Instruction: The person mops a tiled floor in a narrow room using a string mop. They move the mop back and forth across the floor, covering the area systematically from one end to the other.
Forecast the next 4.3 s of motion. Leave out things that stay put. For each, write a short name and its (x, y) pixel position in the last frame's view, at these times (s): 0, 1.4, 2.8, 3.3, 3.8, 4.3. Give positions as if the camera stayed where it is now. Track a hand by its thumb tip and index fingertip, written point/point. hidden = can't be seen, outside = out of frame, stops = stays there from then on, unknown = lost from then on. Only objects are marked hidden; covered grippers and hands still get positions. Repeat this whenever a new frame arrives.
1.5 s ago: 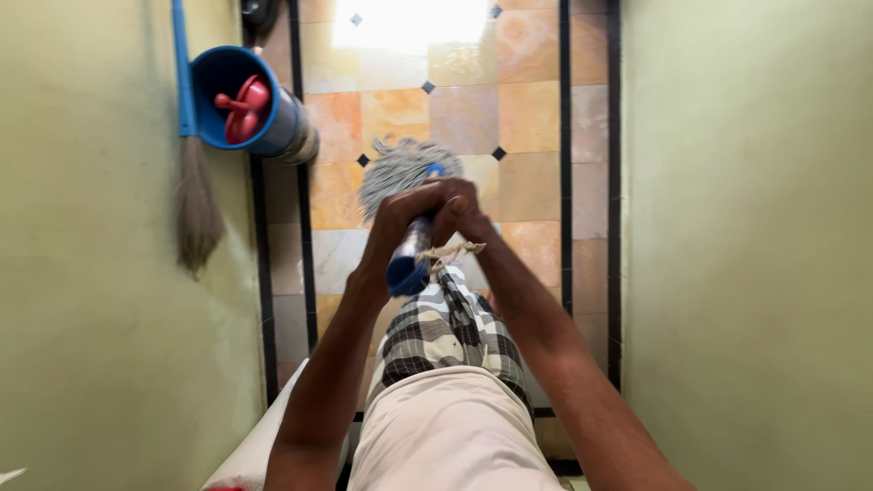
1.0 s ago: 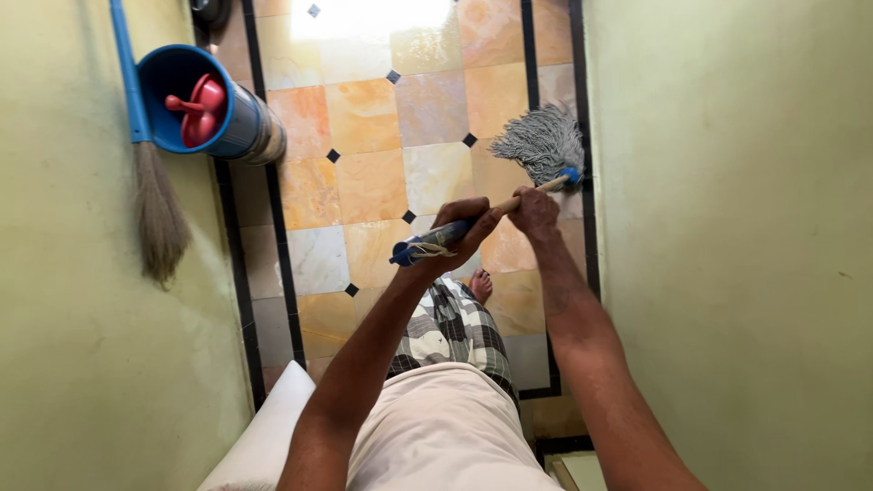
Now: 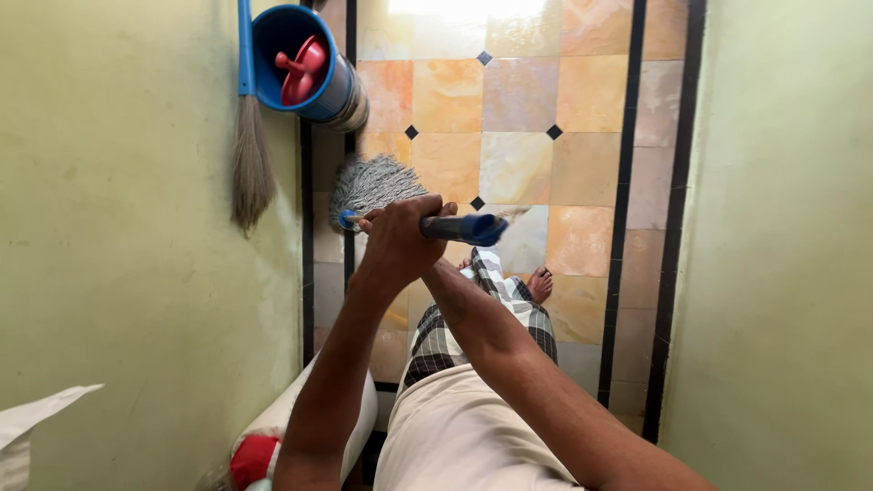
grey string mop with wooden and blue handle: (389, 218) (543, 220) (493, 300) (581, 314) (476, 321) (312, 363)
left hand: (451, 204)/(433, 225) (551, 229)/(532, 248) (563, 358)/(533, 358) (583, 340)/(560, 349) (501, 370)/(468, 384) (337, 413)/(315, 431)
right hand: (372, 232)/(372, 230) (506, 217)/(524, 220) (500, 283)/(515, 286) (583, 294)/(587, 295) (441, 281)/(449, 291) (304, 346)/(315, 348)

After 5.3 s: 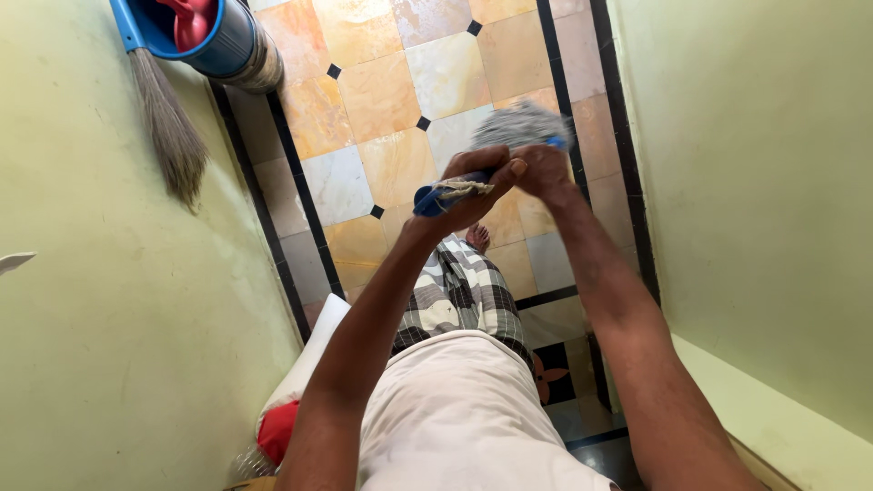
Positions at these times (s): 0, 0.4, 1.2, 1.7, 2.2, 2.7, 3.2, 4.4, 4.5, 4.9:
grey string mop with wooden and blue handle: (498, 161) (516, 175) (290, 263) (336, 287) (527, 233) (512, 225) (419, 265) (565, 259) (544, 267) (416, 315)
left hand: (522, 165)/(493, 180) (513, 178)/(497, 193) (284, 282)/(279, 302) (386, 311)/(365, 326) (541, 237)/(531, 260) (523, 223)/(522, 241) (474, 280)/(473, 297) (568, 269)/(557, 283) (549, 281)/(542, 296) (414, 346)/(412, 359)
right hand: (499, 166)/(512, 167) (506, 174)/(517, 176) (271, 268)/(278, 269) (322, 286)/(331, 279) (520, 220)/(527, 224) (502, 208)/(503, 214) (373, 274)/(382, 274) (564, 245)/(570, 250) (542, 251)/(547, 257) (402, 284)/(411, 288)

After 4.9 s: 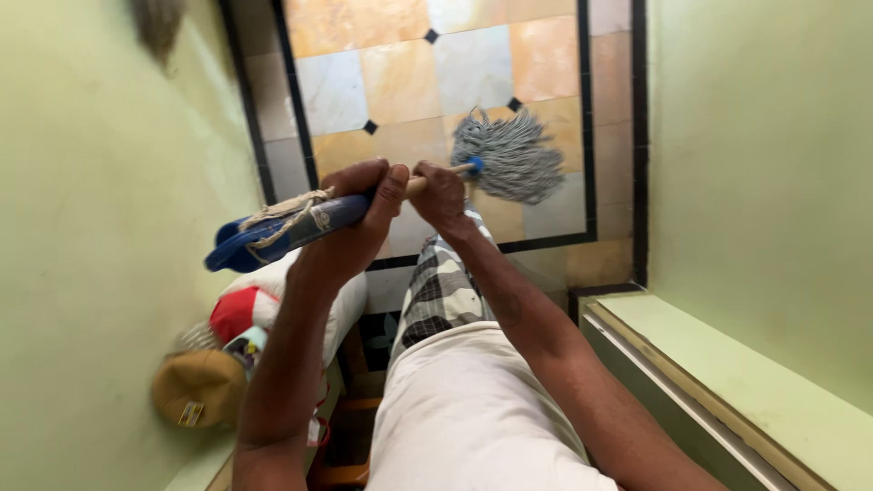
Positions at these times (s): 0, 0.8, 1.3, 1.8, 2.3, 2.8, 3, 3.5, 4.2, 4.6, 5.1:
grey string mop with wooden and blue handle: (415, 185) (250, 243) (430, 208) (564, 208) (435, 202) (409, 189) (484, 167) (599, 130) (229, 69) (193, 64) outside
left hand: (405, 171)/(402, 196) (254, 264)/(237, 286) (445, 238)/(433, 256) (569, 246)/(548, 258) (484, 252)/(462, 273) (467, 214)/(445, 233) (547, 206)/(518, 221) (625, 172)/(595, 187) (204, 33)/(202, 63) (144, 11)/(139, 30) outside
right hand: (406, 172)/(415, 179) (258, 245)/(259, 243) (423, 197)/(432, 198) (557, 183)/(559, 189) (404, 184)/(409, 191) (394, 183)/(391, 181) (470, 152)/(465, 156) (588, 121)/(589, 125) (237, 103)/(238, 100) (223, 106)/(225, 105) (418, 8)/(422, 7)

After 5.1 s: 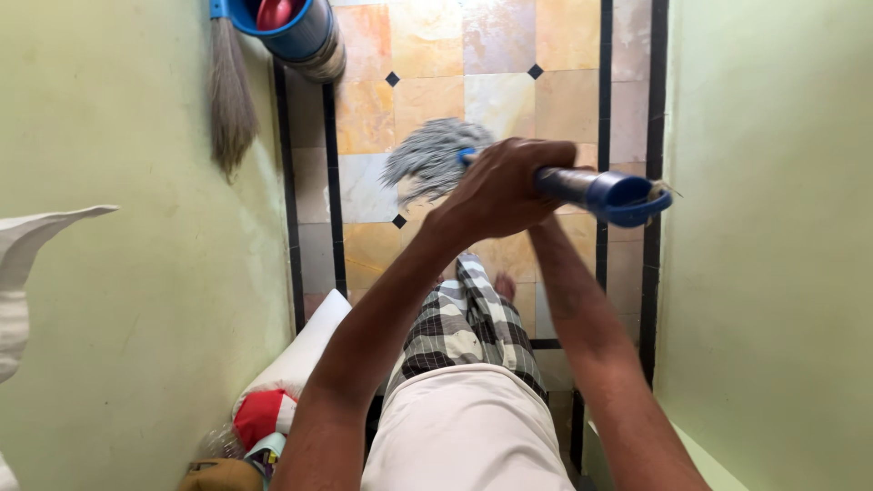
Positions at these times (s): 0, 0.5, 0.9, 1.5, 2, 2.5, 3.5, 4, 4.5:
grey string mop with wooden and blue handle: (505, 169) (581, 155) (466, 112) (340, 119) (468, 72) (665, 59) (509, 44) (542, 12) (428, 18)
left hand: (571, 186)/(562, 183) (583, 143)/(563, 161) (471, 87)/(471, 102) (393, 51)/(384, 78) outside/(524, 25) (733, 14)/(692, 34) outside (516, 50)/(505, 56) (409, 42)/(402, 57)
right hand: (502, 166)/(504, 164) (578, 148)/(585, 148) (460, 119)/(463, 114) (325, 170)/(324, 167) (444, 100)/(447, 97) (641, 81)/(645, 80) (431, 92)/(432, 68) outside outside

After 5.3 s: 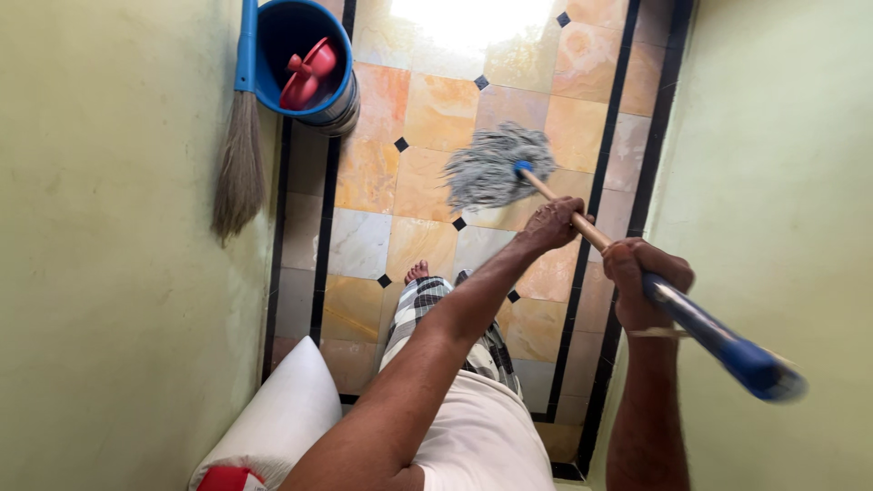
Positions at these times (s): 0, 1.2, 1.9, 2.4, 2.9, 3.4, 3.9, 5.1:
grey string mop with wooden and blue handle: (589, 229) (606, 136) (681, 135) (710, 97) (655, 55) (634, 93) (702, 32) (805, 77)
left hand: (592, 217)/(577, 217) (567, 124)/(556, 131) (641, 134)/(620, 144) (664, 101)/(654, 108) (642, 59)/(626, 58) (607, 129)/(603, 132) (685, 49)/(677, 37) (753, 96)/(769, 69)
right hand: (616, 246)/(614, 271) (692, 127)/(689, 150) (787, 91)/(779, 125) (834, 38)/(823, 65) (686, 57)/(702, 80) (662, 77)/(665, 77) (723, 25)/(730, 48) (870, 75)/(866, 94)

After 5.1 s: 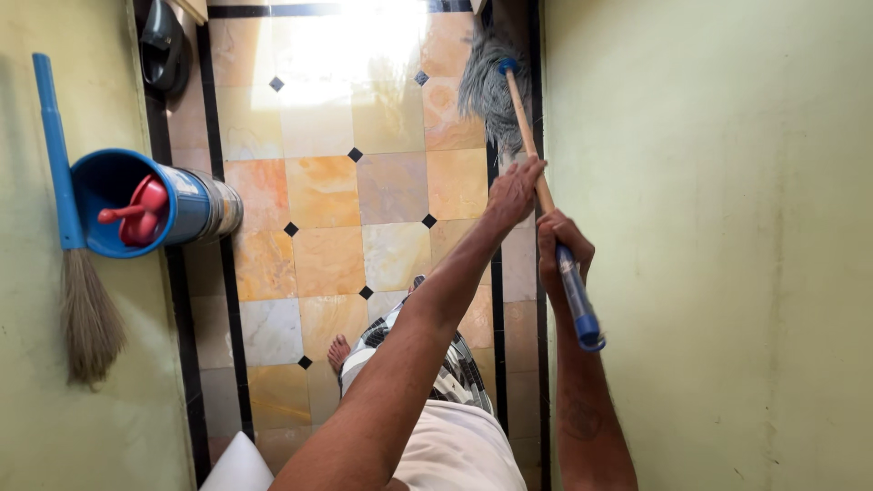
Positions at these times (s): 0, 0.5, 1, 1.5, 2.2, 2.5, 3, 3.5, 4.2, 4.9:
grey string mop with wooden and blue handle: (542, 188) (591, 299) (466, 239) (282, 167) (366, 78) (333, 48) (104, 48) (213, 59) outside outside
left hand: (535, 184)/(543, 158) (602, 296)/(581, 296) (477, 219)/(469, 228) (288, 158)/(286, 166) (402, 80)/(393, 97) (396, 66)/(399, 77) (79, 62)/(129, 58) (233, 71)/(225, 83) (440, 8)/(437, 11) (307, 24)/(299, 11)
right hand: (543, 221)/(546, 237) (627, 313)/(618, 337) (472, 249)/(471, 271) (281, 160)/(273, 170) (345, 24)/(341, 60) (250, 6)/(252, 3) outside (181, 10)/(189, 32) outside outside

